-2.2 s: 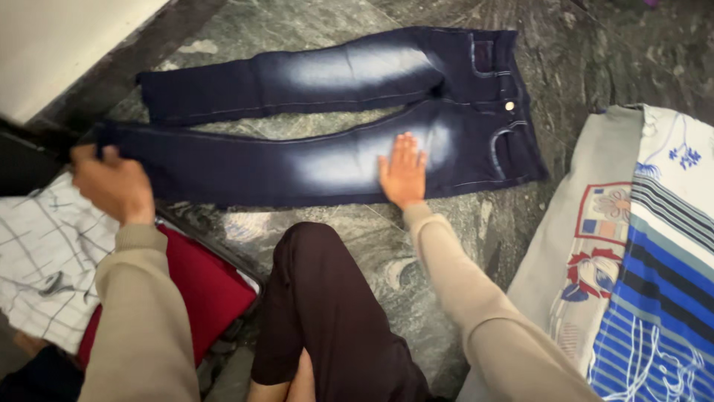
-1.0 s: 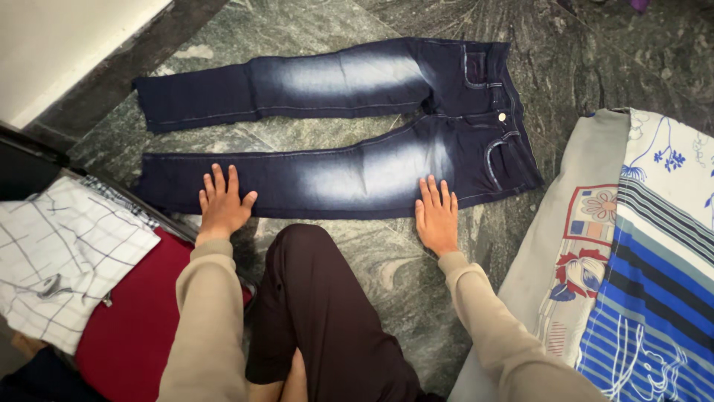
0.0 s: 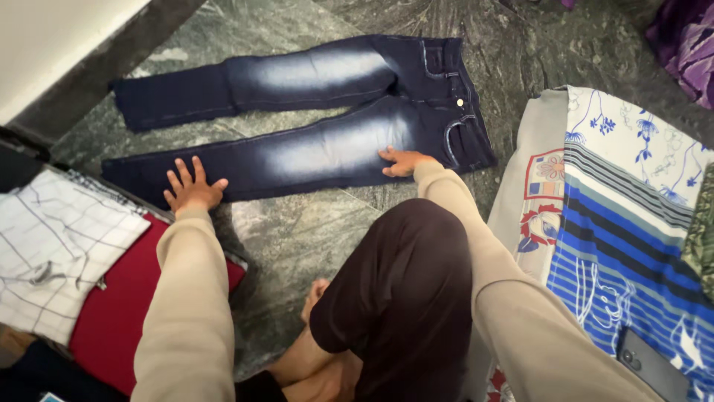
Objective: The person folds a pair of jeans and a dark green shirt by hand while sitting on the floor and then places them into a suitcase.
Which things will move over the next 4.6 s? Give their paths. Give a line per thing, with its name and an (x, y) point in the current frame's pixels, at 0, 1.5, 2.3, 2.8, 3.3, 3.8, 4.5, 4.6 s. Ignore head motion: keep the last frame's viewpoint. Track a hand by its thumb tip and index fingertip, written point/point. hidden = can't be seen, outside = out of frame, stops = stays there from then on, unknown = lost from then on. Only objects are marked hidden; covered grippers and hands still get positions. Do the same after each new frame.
dark blue faded jeans: (318, 123) (318, 123) (318, 123) (318, 123) (318, 123) (335, 143) (295, 103) (293, 112)
left hand: (226, 181)/(195, 159) (240, 153)/(222, 130) (245, 138)/(229, 122) (247, 137)/(226, 118) (204, 195)/(194, 169) (171, 205)/(180, 186) (120, 152)/(111, 153) (125, 156)/(118, 157)
right hand: (386, 176)/(380, 156) (393, 155)/(395, 149) (411, 132)/(416, 124) (365, 122)/(380, 101) (414, 164)/(415, 162) (468, 178)/(485, 182) (447, 73)/(455, 69) (419, 90)/(425, 80)

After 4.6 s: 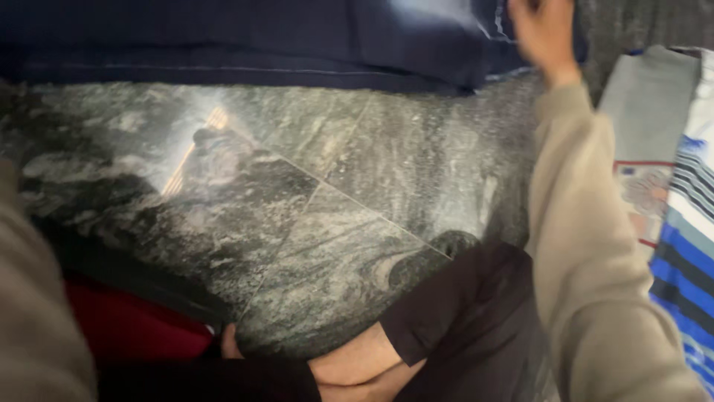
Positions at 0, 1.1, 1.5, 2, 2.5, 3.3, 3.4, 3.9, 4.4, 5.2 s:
dark blue faded jeans: (307, 39) (359, 70) (357, 63) (347, 98) (347, 102) (357, 104) stops
left hand: (55, 77)/(44, 78) (105, 114)/(78, 55) (106, 102)/(100, 68) (101, 146)/(99, 133) (82, 145)/(80, 120) (95, 143)/(88, 126) (142, 130)/(125, 94) (219, 127)/(236, 99) (228, 118)/(251, 109) (253, 155)/(251, 120)
right hand: (513, 11)/outside (480, 137)/(495, 104) (484, 130)/(495, 96) (453, 145)/(450, 124) (425, 151)/(421, 134) (431, 156)/(428, 143) (433, 157)/(427, 143) (432, 157)/(428, 146) (433, 159)/(429, 148) (409, 157)/(409, 140)

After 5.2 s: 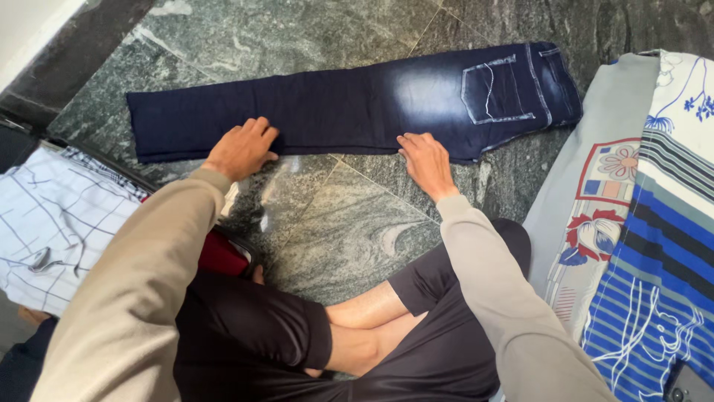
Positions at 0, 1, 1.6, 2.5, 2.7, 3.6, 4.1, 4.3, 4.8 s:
dark blue faded jeans: (359, 109) (357, 108) (355, 111) (353, 110) (353, 111) (398, 104) (398, 103) (398, 96) (359, 136)
left hand: (277, 155)/(275, 129) (263, 148)/(267, 136) (253, 148)/(259, 142) (152, 120)/(133, 117) (140, 102)/(124, 98) (281, 118)/(270, 87) (277, 118)/(236, 90) (258, 115)/(242, 119) (230, 122)/(195, 106)
right hand: (401, 152)/(400, 137) (407, 144)/(407, 143) (403, 150)/(403, 147) (375, 168)/(376, 134) (369, 165)/(376, 135) (318, 120)/(341, 91) (288, 120)/(295, 83) (294, 122)/(304, 90) (263, 159)/(255, 148)

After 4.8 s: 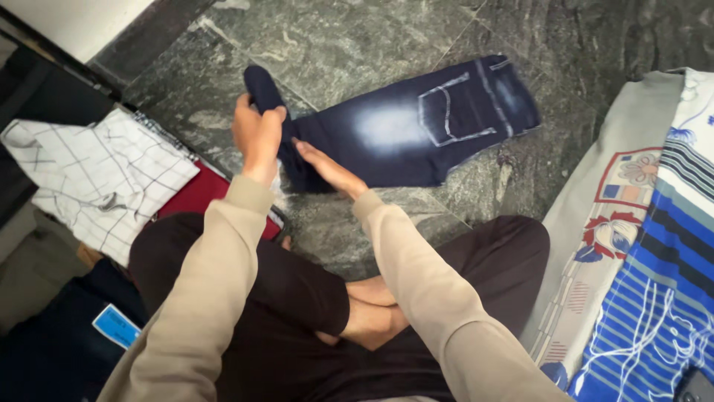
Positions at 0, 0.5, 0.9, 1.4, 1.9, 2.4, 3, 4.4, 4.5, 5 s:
dark blue faded jeans: (390, 132) (399, 123) (407, 128) (408, 129) (392, 122) (433, 123) (412, 122) (388, 141) (386, 145) (392, 136)
left hand: (278, 107)/(249, 91) (337, 115)/(326, 100) (336, 145)/(312, 116) (334, 145)/(316, 130) (383, 123)/(344, 89) (419, 144)/(416, 108) (428, 130)/(422, 99) (344, 115)/(344, 118) (344, 113)/(345, 116) (385, 125)/(375, 98)
right hand: (300, 146)/(292, 138) (367, 120)/(362, 112) (350, 141)/(366, 106) (360, 145)/(367, 124) (362, 172)/(373, 157) (469, 124)/(474, 117) (438, 114)/(459, 89) (437, 102)/(453, 94) (436, 103)/(454, 88) (388, 130)/(397, 97)

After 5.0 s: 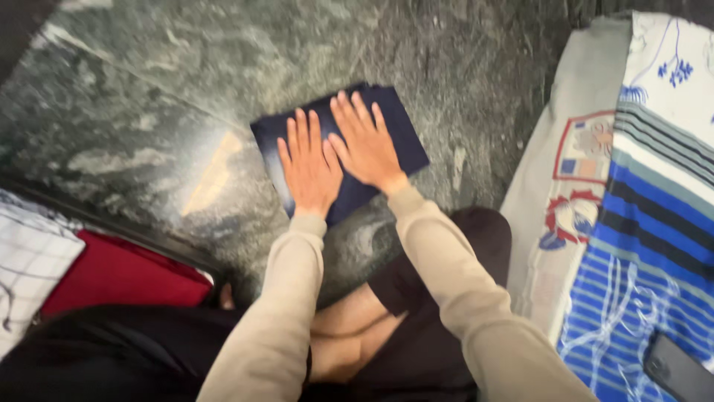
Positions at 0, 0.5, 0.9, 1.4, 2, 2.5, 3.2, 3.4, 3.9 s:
dark blue faded jeans: (338, 151) (342, 161) (348, 178) (344, 197) (339, 180) (334, 189) outside outside outside
left hand: (327, 140)/(311, 110) (305, 157)/(281, 131) (286, 173)/(258, 157) (192, 175)/(243, 158) (331, 180)/(311, 152) (277, 168)/(278, 161) outside outside outside
right hand: (333, 144)/(337, 105) (393, 134)/(422, 117) (398, 154)/(396, 155) (416, 197)/(412, 185) (362, 171)/(416, 137) (385, 156)/(385, 145) (29, 207)/(64, 186) outside outside

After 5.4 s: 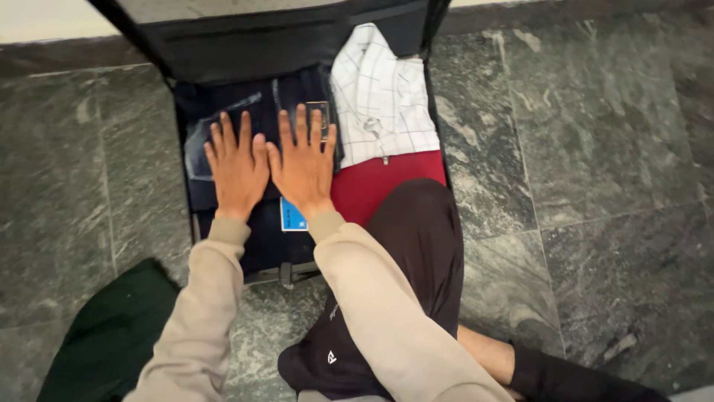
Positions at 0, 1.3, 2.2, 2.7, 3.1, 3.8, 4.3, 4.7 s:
dark green shirt: (109, 333) (109, 333) (86, 336) (375, 163) (695, 216) (647, 282) (633, 280) outside
left hand: (259, 143)/(242, 117) (234, 190)/(206, 158) (75, 299)/(63, 296) (321, 170)/(326, 180) (661, 169)/(690, 154) (586, 280)/(600, 268) (567, 285)/(576, 276) (644, 294)/(667, 237)
right hand: (270, 144)/(285, 111) (274, 157)/(287, 120) (264, 167)/(275, 136) (345, 230)/(430, 131) (644, 291)/outside (594, 338)/(624, 325) (630, 334)/(646, 334) outside

